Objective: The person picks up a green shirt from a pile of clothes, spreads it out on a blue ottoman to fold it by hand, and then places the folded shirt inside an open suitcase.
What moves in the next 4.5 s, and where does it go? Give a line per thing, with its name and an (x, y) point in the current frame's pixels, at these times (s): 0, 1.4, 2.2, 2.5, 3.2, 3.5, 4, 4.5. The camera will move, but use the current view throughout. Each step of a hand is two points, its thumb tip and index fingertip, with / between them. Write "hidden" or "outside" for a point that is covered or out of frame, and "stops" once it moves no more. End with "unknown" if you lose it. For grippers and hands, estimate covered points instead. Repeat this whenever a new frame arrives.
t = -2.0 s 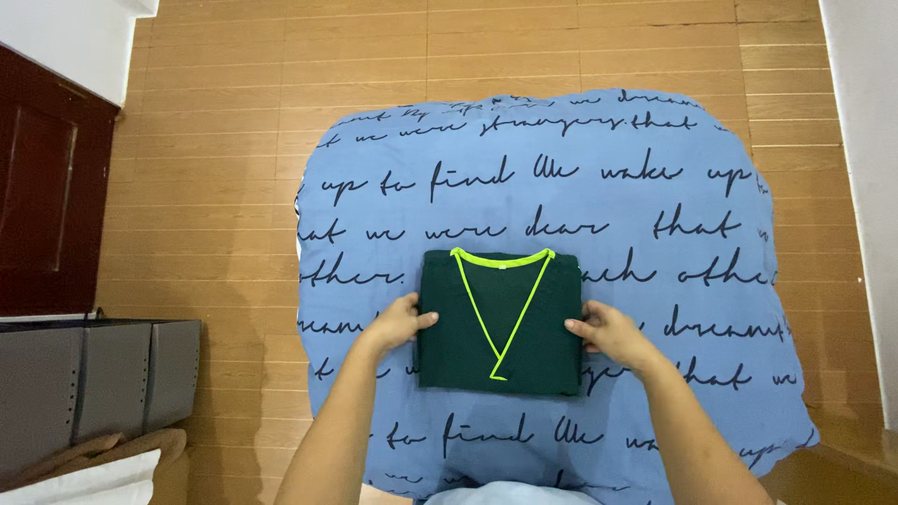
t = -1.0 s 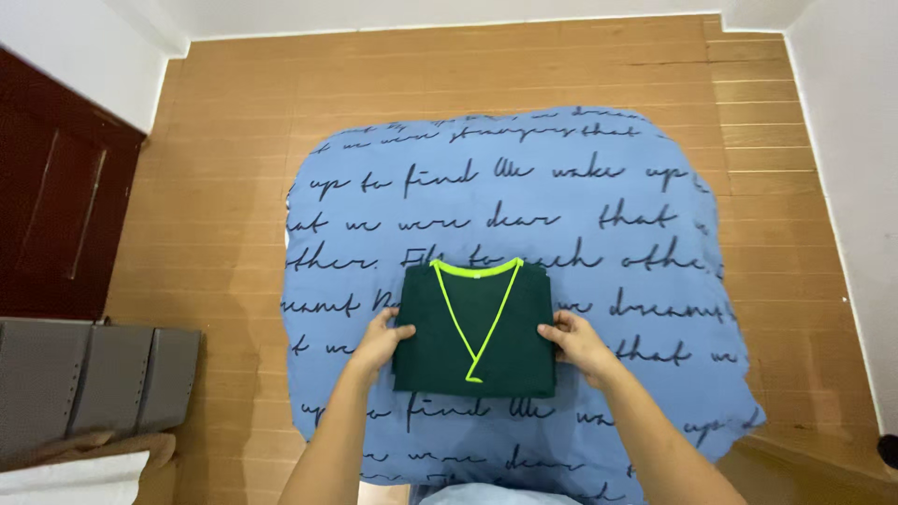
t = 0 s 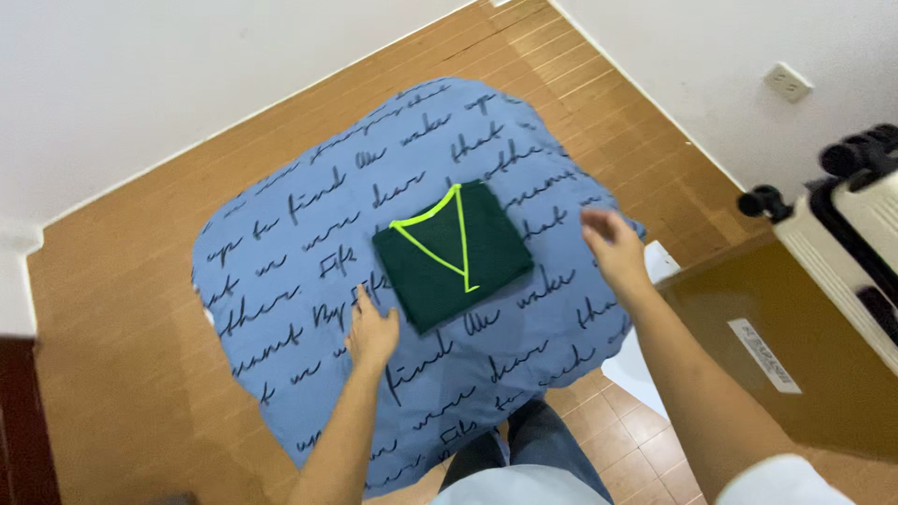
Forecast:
cream hard-shell suitcase: (849, 260) outside outside outside outside outside outside outside
left hand: (393, 312)/(356, 288) (779, 272)/(747, 276) (784, 234)/(745, 253) (779, 229)/(763, 247) outside outside (811, 324)/(800, 307) (755, 312)/(738, 301)
right hand: (587, 228)/(587, 212) outside outside outside outside outside outside outside

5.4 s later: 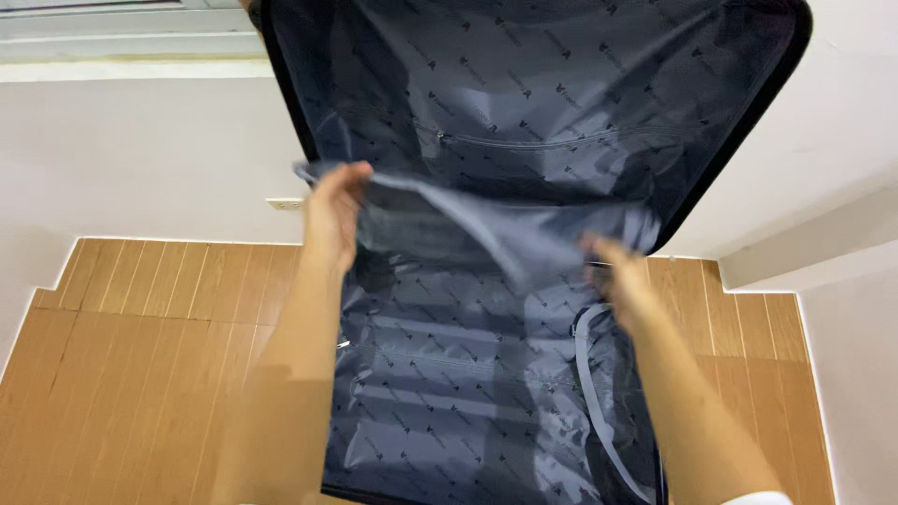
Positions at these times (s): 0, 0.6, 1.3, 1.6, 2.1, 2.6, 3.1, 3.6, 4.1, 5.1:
gray fabric suitcase divider flap: (484, 224) (496, 210) (495, 221) (498, 226) (505, 228) (506, 193) (510, 219) (506, 214) (509, 203) (509, 203)
left hand: (346, 172)/(364, 168) (403, 268)/(394, 218) (406, 240)/(394, 248) (400, 268)/(390, 269) (392, 215)/(361, 213) (375, 169)/(362, 182) (395, 237)/(369, 223) (395, 247)/(398, 223) (359, 291)/(365, 281) outside
right hand: (599, 240)/(585, 237) (592, 252)/(591, 196) (581, 269)/(586, 244) (579, 268)/(597, 238) (594, 234)/(610, 234) (636, 181)/(626, 193) (601, 246)/(637, 244) (582, 258)/(592, 237) (549, 283)/(547, 265) outside

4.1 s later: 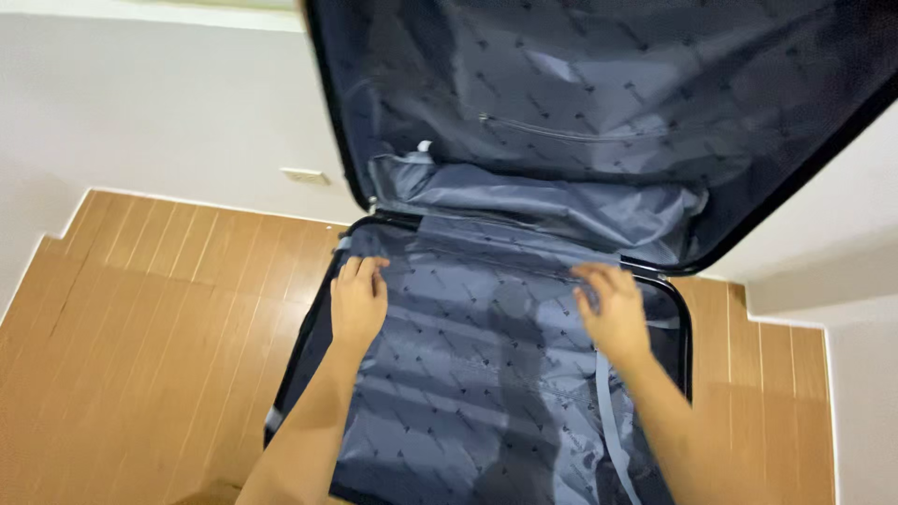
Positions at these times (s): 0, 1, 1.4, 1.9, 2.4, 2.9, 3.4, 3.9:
green shirt with neon trim: hidden outside outside outside outside (405, 372) (443, 291) (439, 282)
left hand: (378, 274)/(384, 265) outside outside outside (205, 495)/(210, 464) (374, 338)/(375, 297) (403, 289)/(409, 273) (409, 302)/(404, 275)
right hand: (578, 291)/(578, 271) outside outside outside (335, 481)/(336, 435) (493, 358)/(493, 345) (497, 321)/(499, 292) (483, 324)/(490, 292)

